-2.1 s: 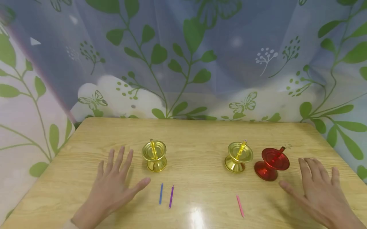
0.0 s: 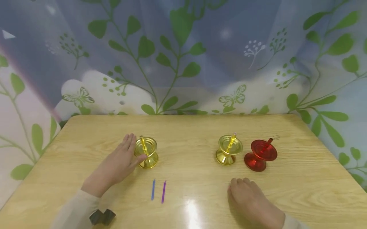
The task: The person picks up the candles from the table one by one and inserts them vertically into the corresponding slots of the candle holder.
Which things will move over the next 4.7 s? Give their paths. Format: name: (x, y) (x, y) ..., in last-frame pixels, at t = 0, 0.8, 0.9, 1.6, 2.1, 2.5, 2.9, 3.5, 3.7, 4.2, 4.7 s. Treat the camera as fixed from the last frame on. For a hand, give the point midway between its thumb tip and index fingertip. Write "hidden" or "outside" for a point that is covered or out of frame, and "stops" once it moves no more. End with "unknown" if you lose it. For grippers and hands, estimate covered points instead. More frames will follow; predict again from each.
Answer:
pink candle: hidden hidden hidden (217, 177) (206, 175) (195, 167) (182, 162) (164, 148) (155, 140) (143, 128) (142, 128)
right hand: (232, 188) (228, 183) (227, 182) (216, 175) (207, 171) (197, 166) (184, 160) (165, 148) (156, 140) (144, 128) (143, 129)

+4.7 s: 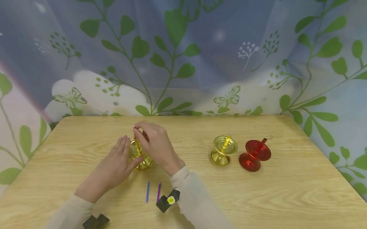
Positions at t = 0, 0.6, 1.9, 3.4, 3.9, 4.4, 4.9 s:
right hand: (137, 130) (137, 134) (138, 135) (138, 136) (138, 137) stops

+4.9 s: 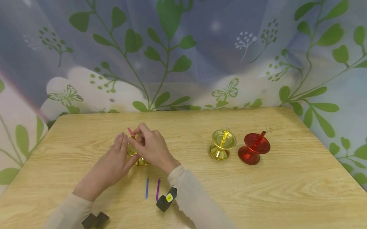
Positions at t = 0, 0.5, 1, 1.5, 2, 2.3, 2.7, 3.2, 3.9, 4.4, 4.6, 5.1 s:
right hand: (134, 136) (141, 137) (178, 153) (219, 155) (225, 137) (223, 136) stops

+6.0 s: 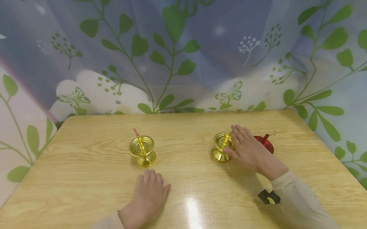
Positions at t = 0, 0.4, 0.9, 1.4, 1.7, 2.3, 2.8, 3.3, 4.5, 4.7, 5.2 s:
purple candle: hidden hidden hidden hidden hidden hidden (190, 156) (200, 148) (231, 120) stops
left hand: (164, 185) (164, 184) (164, 183) (162, 186) (167, 186) (181, 171) (187, 158) (197, 152) (230, 122) stops

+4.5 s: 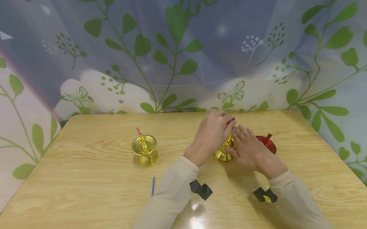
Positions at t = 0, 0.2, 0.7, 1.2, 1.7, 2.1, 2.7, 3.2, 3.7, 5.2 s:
left hand: (232, 121) (232, 122) (233, 122) (234, 122) (232, 126) (232, 127) (232, 127) (232, 128) (232, 129) (203, 147)

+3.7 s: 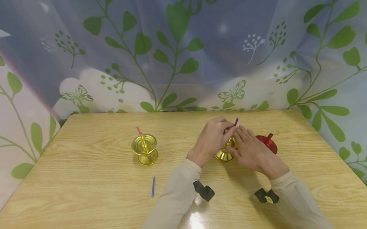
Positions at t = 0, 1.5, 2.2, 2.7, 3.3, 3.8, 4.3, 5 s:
left hand: (233, 128) (204, 147) (166, 166) (155, 178) (153, 183) (152, 185) (162, 180) (188, 182)

